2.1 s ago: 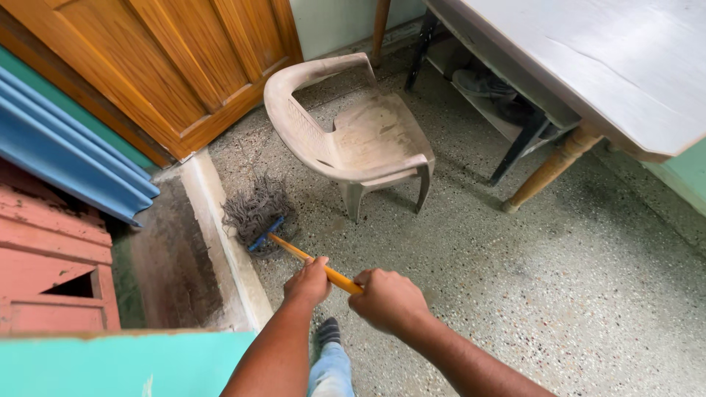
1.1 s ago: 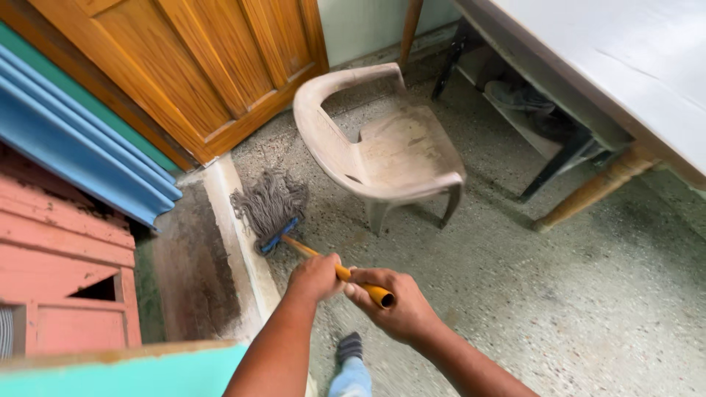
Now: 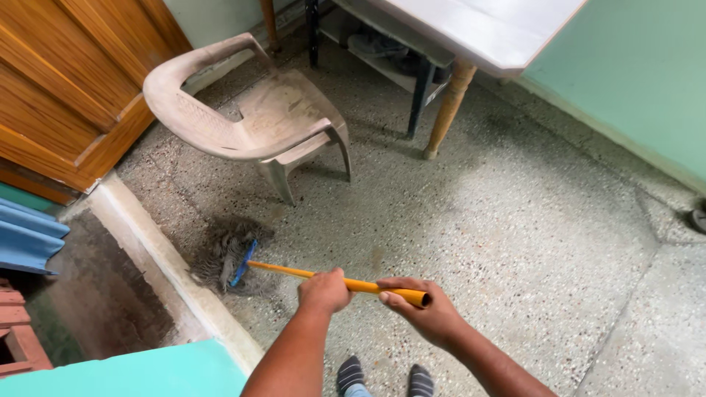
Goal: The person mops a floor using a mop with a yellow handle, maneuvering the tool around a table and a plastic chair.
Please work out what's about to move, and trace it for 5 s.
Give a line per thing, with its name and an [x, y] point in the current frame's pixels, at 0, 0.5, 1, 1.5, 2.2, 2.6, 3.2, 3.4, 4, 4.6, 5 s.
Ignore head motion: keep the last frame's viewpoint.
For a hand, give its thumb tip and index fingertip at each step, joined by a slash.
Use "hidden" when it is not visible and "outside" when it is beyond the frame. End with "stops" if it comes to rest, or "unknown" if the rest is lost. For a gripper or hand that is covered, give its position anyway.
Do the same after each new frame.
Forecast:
string mop with yellow handle: [293, 271] [288, 286] [467, 369] outside [411, 359] [476, 382] [637, 367] [598, 379] outside outside outside
left hand: [353, 291]/[338, 279] [345, 310]/[328, 296] [541, 389]/[506, 368] outside [458, 363]/[439, 346] [520, 371]/[495, 354] outside/[662, 358] [658, 386]/[619, 363] outside outside outside
right hand: [383, 300]/[378, 289] [372, 327]/[371, 312] outside outside [535, 396]/[513, 387] [633, 386]/[599, 380] outside outside outside outside outside

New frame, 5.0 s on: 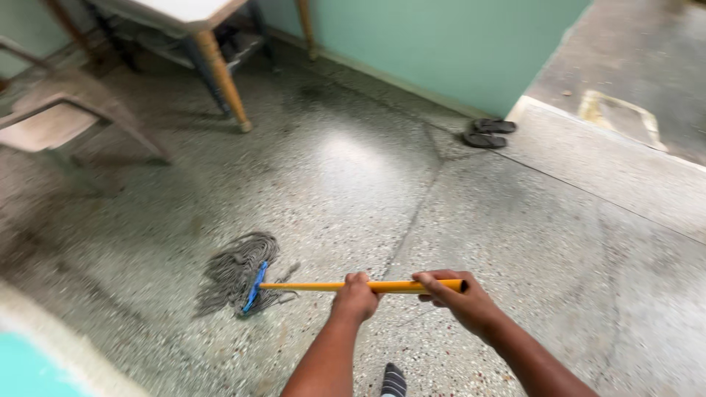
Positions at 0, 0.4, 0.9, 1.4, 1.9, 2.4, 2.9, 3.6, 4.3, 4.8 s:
string mop with yellow handle: [316, 287] [234, 370] [317, 333] [430, 300] outside [362, 369] [457, 282] [275, 283] [289, 200] [348, 148]
left hand: [383, 293]/[365, 281] [306, 343]/[286, 336] [392, 311]/[371, 304] [500, 304]/[473, 291] [392, 372]/[370, 363] [425, 341]/[407, 334] [515, 300]/[494, 288] [322, 283]/[309, 274] [339, 203]/[323, 197] [395, 172]/[386, 168]
right hand: [424, 277]/[414, 279] [330, 325]/[332, 326] [439, 282]/[428, 288] [578, 296]/[553, 296] [448, 357]/[432, 354] [491, 319]/[474, 325] [599, 289]/[573, 294] [351, 268]/[349, 274] [366, 136]/[361, 154] [442, 113]/[430, 138]

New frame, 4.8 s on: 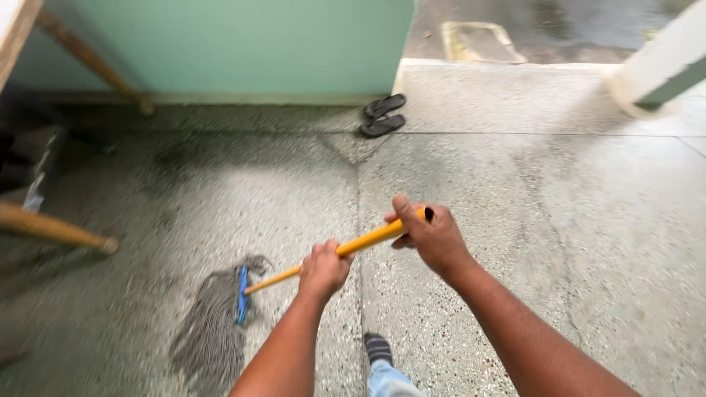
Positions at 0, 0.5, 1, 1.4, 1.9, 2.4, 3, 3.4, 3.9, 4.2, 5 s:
string mop with yellow handle: [287, 275] [222, 296] [236, 355] outside [150, 390] [32, 392] outside outside outside outside outside
left hand: [354, 253]/[338, 248] [300, 284]/[293, 273] [307, 357]/[304, 342] outside outside outside/[124, 396] outside outside/[38, 387] outside outside outside
right hand: [398, 201]/[390, 225] [333, 242]/[329, 261] [364, 383]/[349, 393] outside outside outside outside outside outside outside outside

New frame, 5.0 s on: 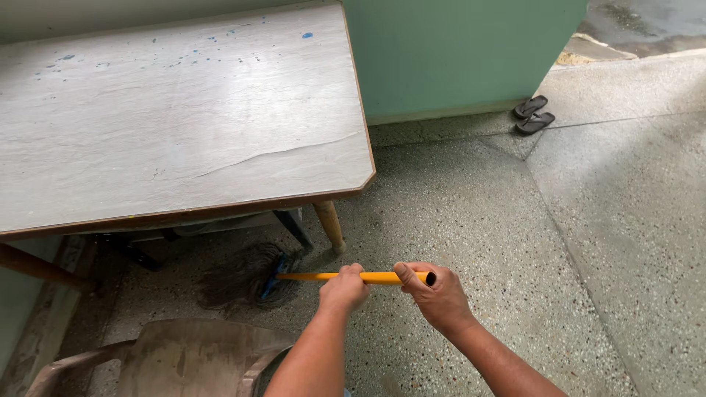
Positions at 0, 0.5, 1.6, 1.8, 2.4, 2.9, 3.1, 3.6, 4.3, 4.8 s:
string mop with yellow handle: [316, 277] [241, 249] [188, 275] [259, 256] [334, 264] [236, 267] [203, 269] [292, 298] [450, 332] [326, 307]
left hand: [367, 284]/[358, 274] [296, 266]/[290, 253] [258, 272]/[251, 264] [321, 262]/[317, 252] [404, 263]/[393, 255] [296, 269]/[291, 261] [257, 278]/[258, 270] [343, 310]/[344, 300] [536, 372]/[515, 354] [381, 323]/[376, 310]
right hand: [398, 268]/[399, 277] [314, 241]/[318, 247] [270, 234]/[280, 244] [350, 230]/[354, 241] [442, 226]/[439, 238] [318, 245]/[322, 252] [265, 260]/[272, 260] [390, 296]/[390, 302] [664, 371]/[630, 378] [430, 320]/[427, 336]

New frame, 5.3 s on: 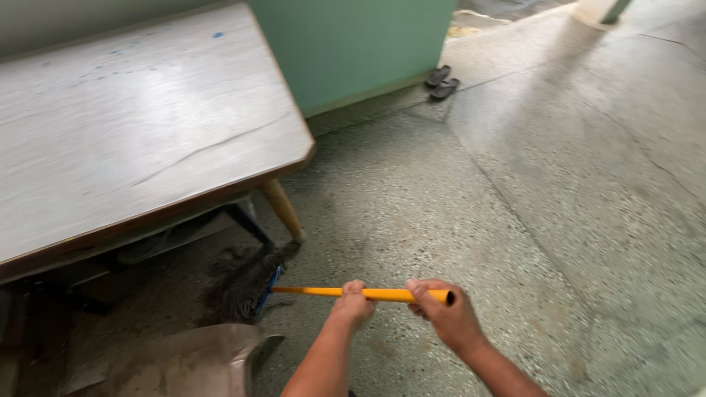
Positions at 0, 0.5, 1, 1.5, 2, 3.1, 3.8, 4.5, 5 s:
string mop with yellow handle: [318, 291] [511, 305] [477, 271] [396, 225] [431, 210] [452, 211] [507, 171] [488, 201] [470, 304]
left hand: [373, 298]/[364, 289] [583, 324]/[558, 312] [535, 284]/[515, 276] [430, 240]/[419, 235] [455, 224]/[443, 219] [470, 211]/[454, 211] [522, 161]/[503, 168] [494, 189]/[477, 198] [475, 265]/[452, 276]
right hand: [412, 285]/[407, 290] [705, 312]/[673, 324] [624, 257]/[600, 266] [486, 208]/[474, 223] [527, 179]/[518, 193] [532, 160]/[521, 178] [594, 79]/[586, 104] [553, 115]/[558, 128] [514, 204]/[519, 216]

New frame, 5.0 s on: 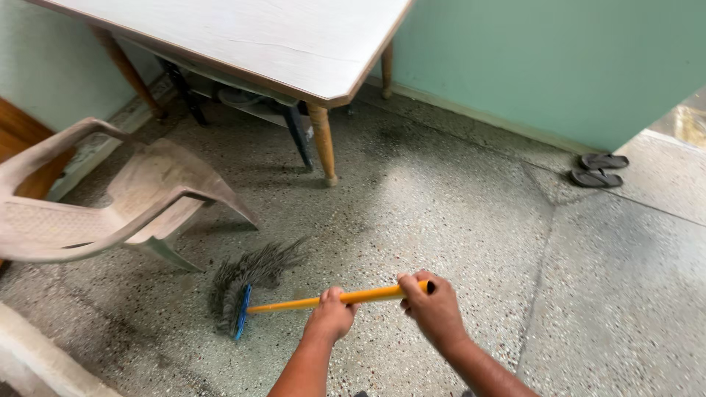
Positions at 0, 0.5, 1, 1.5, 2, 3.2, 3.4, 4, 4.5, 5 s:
string mop with yellow handle: [300, 303] [405, 312] [517, 340] [356, 350] [327, 395] [399, 394] outside outside outside [447, 373]
left hand: [358, 301]/[340, 292] [471, 324]/[451, 309] [582, 383]/[557, 360] [409, 363]/[396, 347] [388, 384]/[373, 367] outside/[443, 380] outside/[378, 393] outside outside outside/[470, 374]
right hand: [402, 277]/[400, 292] [569, 312]/[561, 326] outside [486, 375]/[471, 374] [455, 388]/[450, 389] outside outside outside outside outside

